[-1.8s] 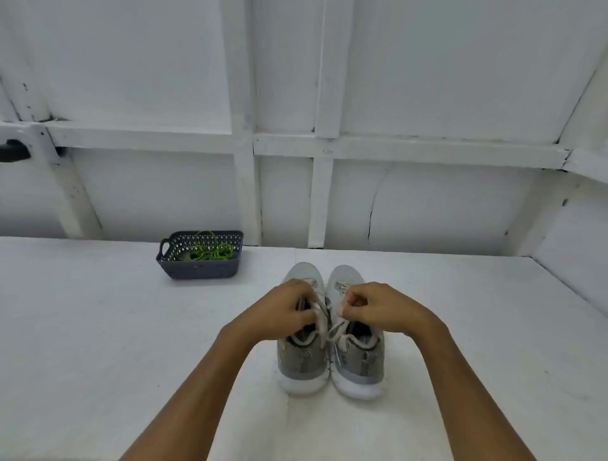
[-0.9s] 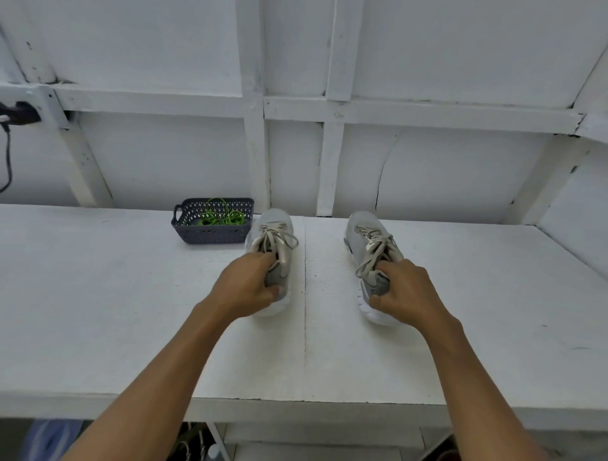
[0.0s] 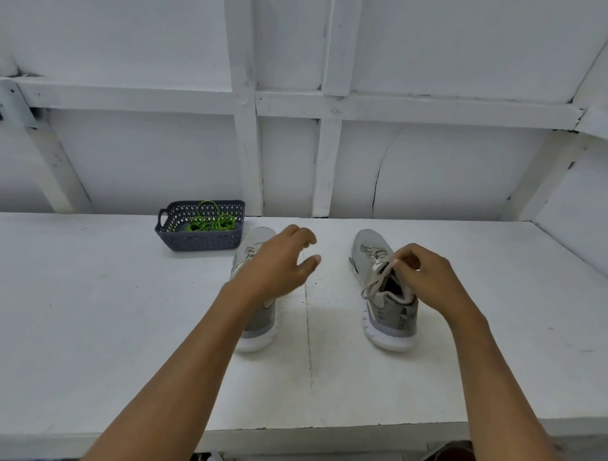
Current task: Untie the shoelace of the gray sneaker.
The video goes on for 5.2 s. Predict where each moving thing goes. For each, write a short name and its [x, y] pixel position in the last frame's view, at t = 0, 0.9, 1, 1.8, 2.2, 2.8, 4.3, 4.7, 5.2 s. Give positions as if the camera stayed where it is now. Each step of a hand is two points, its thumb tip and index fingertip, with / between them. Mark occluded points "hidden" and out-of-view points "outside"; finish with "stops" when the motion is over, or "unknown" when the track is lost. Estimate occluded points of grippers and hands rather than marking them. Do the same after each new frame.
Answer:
gray shoelace: [377, 272] [416, 243] [419, 242] [412, 248] [404, 246] [403, 249] [392, 250] [380, 261] [386, 258]
left hand: [319, 254]/[315, 238] [397, 269]/[384, 254] [392, 266]/[385, 255] [397, 262]/[387, 258] [386, 257]/[380, 257] [387, 258]/[381, 261] [356, 219]/[369, 228] [358, 242]/[363, 235] [383, 256]/[385, 253]
right hand: [396, 260]/[392, 261] [398, 248]/[398, 254] [397, 246]/[399, 250] [404, 250]/[406, 255] [406, 237]/[404, 243] [405, 236]/[401, 242] [437, 224]/[439, 228] [403, 252]/[401, 244] [394, 261]/[398, 259]

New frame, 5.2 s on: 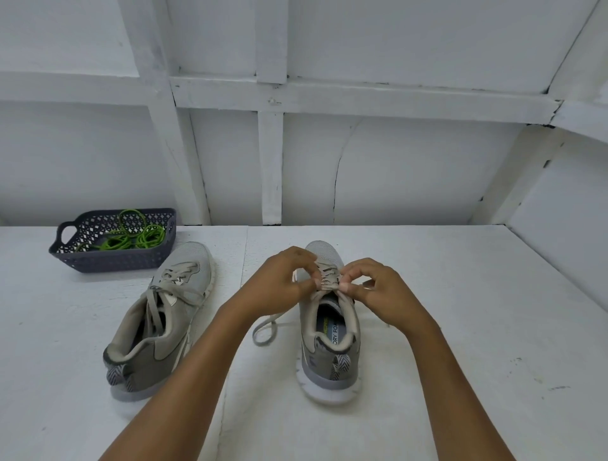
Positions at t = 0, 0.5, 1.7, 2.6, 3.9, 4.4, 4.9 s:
gray shoelace: [328, 282] [329, 283] [330, 276] [319, 280] [323, 283] [316, 278] [322, 280]
left hand: [322, 282]/[324, 278] [321, 285]/[322, 282] [313, 291]/[313, 276] [310, 287]/[307, 289] [314, 290]/[302, 312] stops
right hand: [336, 286]/[340, 285] [344, 286]/[344, 281] [372, 244]/[374, 247] [329, 281]/[334, 284] [332, 295]/[339, 286] [317, 293]/[320, 292] [334, 284]/[327, 278]

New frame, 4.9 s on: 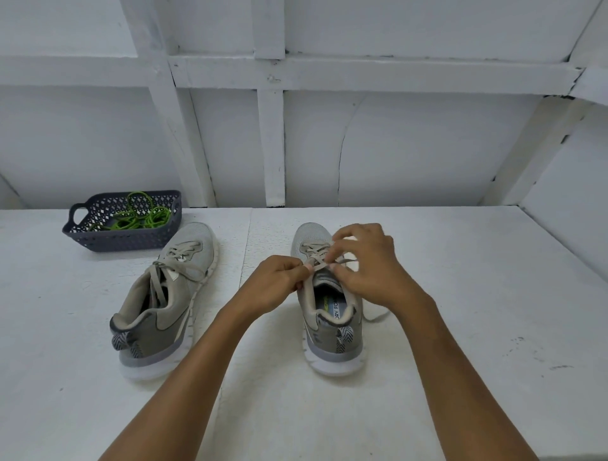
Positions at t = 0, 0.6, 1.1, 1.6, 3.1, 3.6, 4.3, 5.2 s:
gray shoelace: [320, 258] [330, 258] [333, 253] [344, 262] [317, 255] [337, 265] [316, 256] [326, 254]
left hand: [310, 265]/[301, 285] [310, 264]/[296, 286] [311, 266]/[298, 283] [314, 263]/[292, 287] [305, 232]/[310, 237] [336, 266]/[333, 262] [298, 243]/[277, 239] [310, 247]/[295, 279]
right hand: [331, 262]/[325, 256] [361, 228]/[366, 231] [349, 230]/[352, 235] [389, 219]/[387, 220] [346, 261]/[352, 274] [346, 262]/[353, 276] [330, 263]/[343, 268] [345, 254]/[354, 257]

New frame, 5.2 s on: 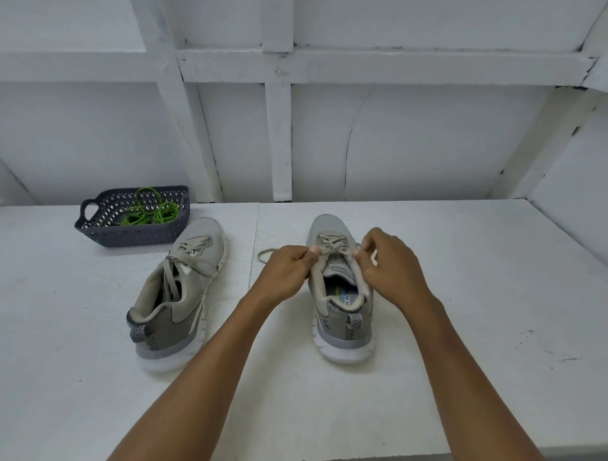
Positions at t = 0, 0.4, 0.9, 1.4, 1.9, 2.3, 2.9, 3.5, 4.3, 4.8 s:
gray shoelace: [335, 248] [341, 245] [327, 244] [344, 243] [347, 243] [345, 247] [336, 243] [340, 242] [331, 232] [335, 243]
left hand: [320, 242]/[305, 273] [317, 244]/[310, 274] [316, 243]/[313, 271] [317, 244]/[308, 269] [321, 243]/[312, 270] [334, 245]/[334, 241] [316, 230]/[309, 233] [334, 225]/[337, 226] [296, 186]/[310, 197] [327, 240]/[315, 246]
right hand: [355, 248]/[363, 252] [363, 225]/[365, 229] [323, 250]/[323, 249] [341, 222]/[344, 226] [376, 194]/[382, 199] [349, 232]/[358, 237] [358, 252]/[364, 263] [362, 253]/[365, 263] [360, 253]/[360, 264] [344, 252]/[359, 258]

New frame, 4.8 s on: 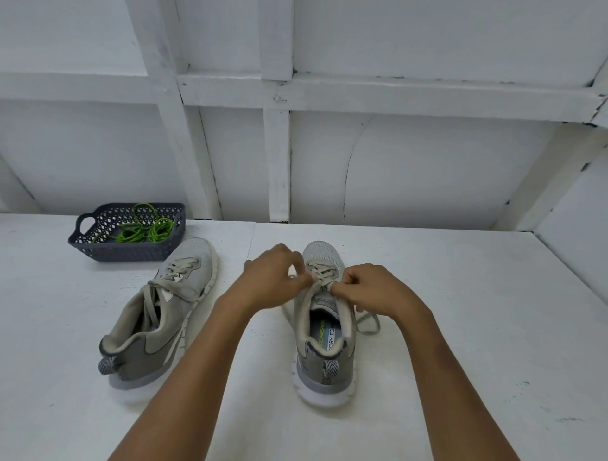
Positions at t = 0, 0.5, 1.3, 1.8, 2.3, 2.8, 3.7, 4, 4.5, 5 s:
gray sneaker: [324, 324] [332, 320] stops
gray shoelace: [322, 275] [326, 277] [324, 272] [323, 273] [344, 275] [337, 268] [343, 276] [337, 274] [345, 277] [330, 270]
left hand: [314, 272]/[302, 276] [300, 281]/[280, 294] [316, 280]/[298, 294] [313, 281]/[298, 293] [314, 279]/[299, 295] [312, 280]/[296, 294] [338, 277]/[342, 271] [321, 256]/[315, 256] [339, 277]/[335, 278] [325, 231]/[327, 233]
right hand: [331, 285]/[346, 293] [360, 284]/[375, 295] [337, 264]/[335, 266] [322, 279]/[323, 275] [368, 240]/[377, 231] [355, 240]/[358, 243] [342, 277]/[359, 287] [353, 276]/[365, 295] [355, 281]/[370, 293] [353, 279]/[367, 297]

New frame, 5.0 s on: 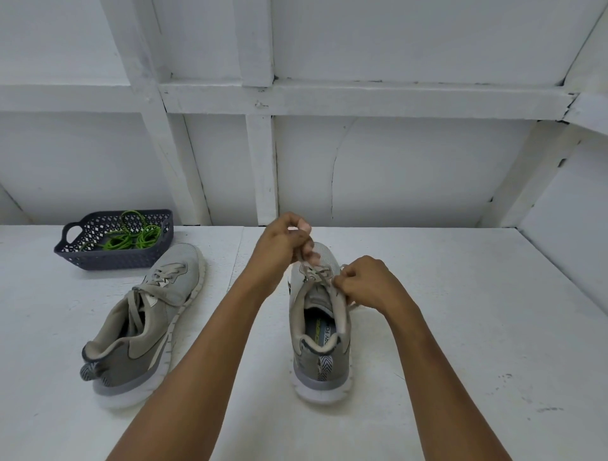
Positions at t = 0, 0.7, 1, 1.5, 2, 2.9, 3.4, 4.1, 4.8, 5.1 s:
gray shoelace: [313, 270] [315, 273] [315, 272] [305, 277] [317, 272] [315, 275] [331, 273] [319, 274] [321, 271] [329, 278]
left hand: [307, 232]/[308, 233] [302, 257]/[308, 260] [297, 256]/[304, 257] [265, 246]/[272, 247] [307, 274]/[290, 284] [303, 271]/[293, 296] [301, 273]/[292, 297] [302, 276]/[288, 297] stops
right hand: [337, 278]/[350, 296] [338, 278]/[347, 294] [344, 282]/[344, 295] [335, 279]/[342, 291] [331, 279]/[344, 290] [313, 281]/[310, 264] [356, 251]/[357, 259] [325, 255]/[316, 260] [326, 238]/[324, 248] [347, 233]/[345, 240]

